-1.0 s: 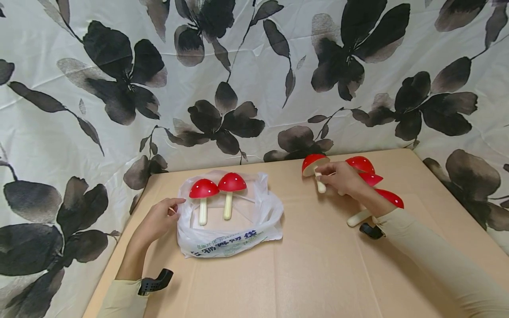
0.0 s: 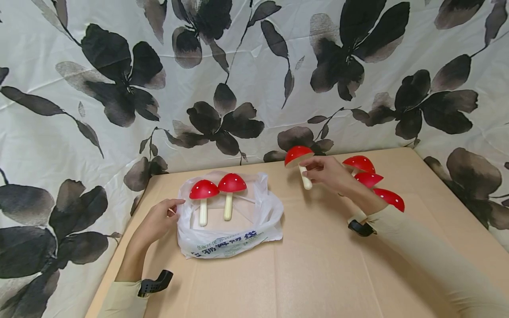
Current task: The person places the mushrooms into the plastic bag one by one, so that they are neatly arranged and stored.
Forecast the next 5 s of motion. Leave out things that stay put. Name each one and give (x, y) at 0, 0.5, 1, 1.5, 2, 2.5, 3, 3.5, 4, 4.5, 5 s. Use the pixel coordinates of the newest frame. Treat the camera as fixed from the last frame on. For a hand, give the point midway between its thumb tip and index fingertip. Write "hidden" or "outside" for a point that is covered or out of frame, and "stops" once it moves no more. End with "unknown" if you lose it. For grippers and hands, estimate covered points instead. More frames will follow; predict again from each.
red-capped toy mushroom: (301, 162) (288, 159) (272, 160) (253, 163) (239, 175) (242, 180) (255, 180) (257, 189) (258, 191) (257, 184) (256, 190)
right hand: (301, 170) (289, 168) (273, 170) (253, 178) (237, 193) (240, 198) (249, 198) (252, 207) (258, 215) (255, 206) (253, 206)

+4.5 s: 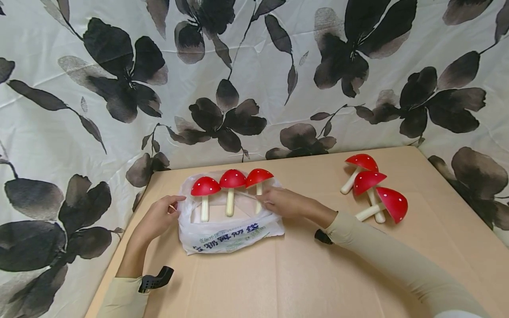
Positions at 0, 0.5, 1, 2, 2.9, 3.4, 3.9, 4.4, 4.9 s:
red-capped toy mushroom: (387, 205) (387, 205) (387, 205) (387, 205) (387, 205) (387, 205) (387, 205) (387, 205) (390, 191)
right hand: (258, 204) (255, 204) (254, 198) (282, 191) (328, 192) (346, 200) (357, 209) (361, 220) (365, 211)

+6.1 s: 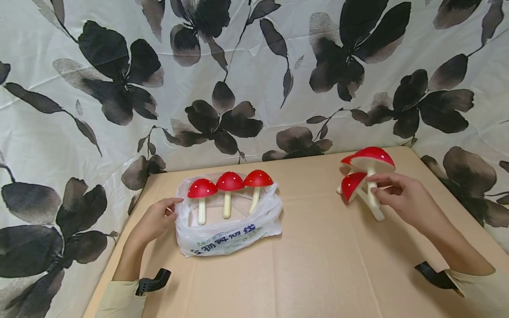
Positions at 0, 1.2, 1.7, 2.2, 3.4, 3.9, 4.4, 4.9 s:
red-capped toy mushroom: (372, 166) (333, 165) (310, 162) (288, 163) (236, 167) (216, 179) (204, 193) (195, 203)
right hand: (371, 188) (333, 181) (313, 174) (290, 173) (239, 173) (217, 183) (206, 197) (198, 209)

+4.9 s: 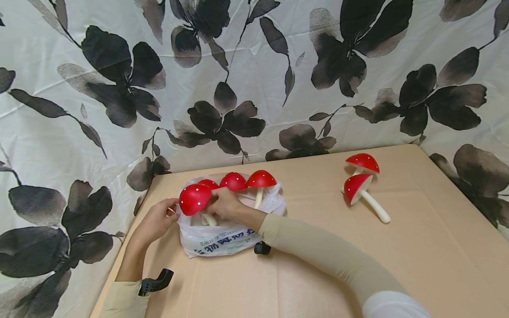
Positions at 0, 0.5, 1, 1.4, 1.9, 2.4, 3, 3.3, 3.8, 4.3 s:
red-capped toy mushroom: (196, 202) (195, 209) (192, 211) (191, 210) (194, 207) (194, 213) stops
right hand: (200, 208) (198, 220) (200, 201) (190, 206) (197, 203) (198, 210) (198, 209) (204, 207) (235, 199) (268, 191)

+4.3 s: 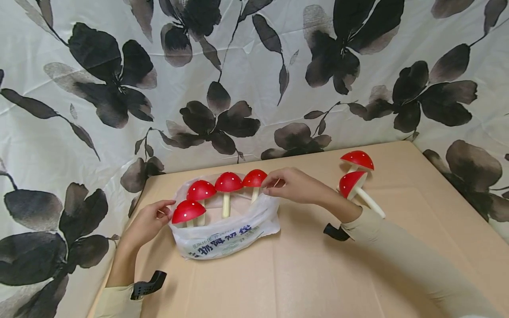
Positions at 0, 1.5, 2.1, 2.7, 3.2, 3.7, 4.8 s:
red-capped toy mushroom: (355, 187) (355, 187) (355, 187) (346, 180) (324, 171) (287, 164) (221, 182)
right hand: (262, 192) (366, 193) (367, 202) (356, 192) (330, 183) (291, 175) (225, 192)

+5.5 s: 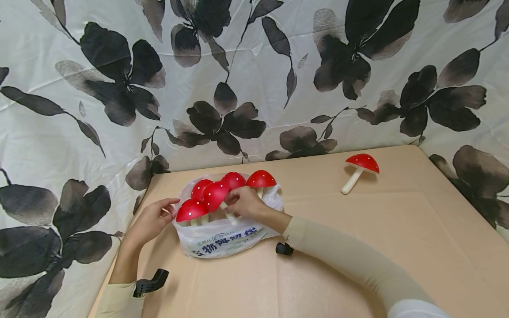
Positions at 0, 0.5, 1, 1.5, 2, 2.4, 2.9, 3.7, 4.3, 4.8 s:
red-capped toy mushroom: (218, 198) (222, 202) (219, 201) (217, 202) (221, 205) (224, 208) stops
right hand: (221, 209) (234, 208) (215, 196) (215, 198) (223, 200) (226, 202) (220, 204) (229, 205) (251, 196) (281, 189)

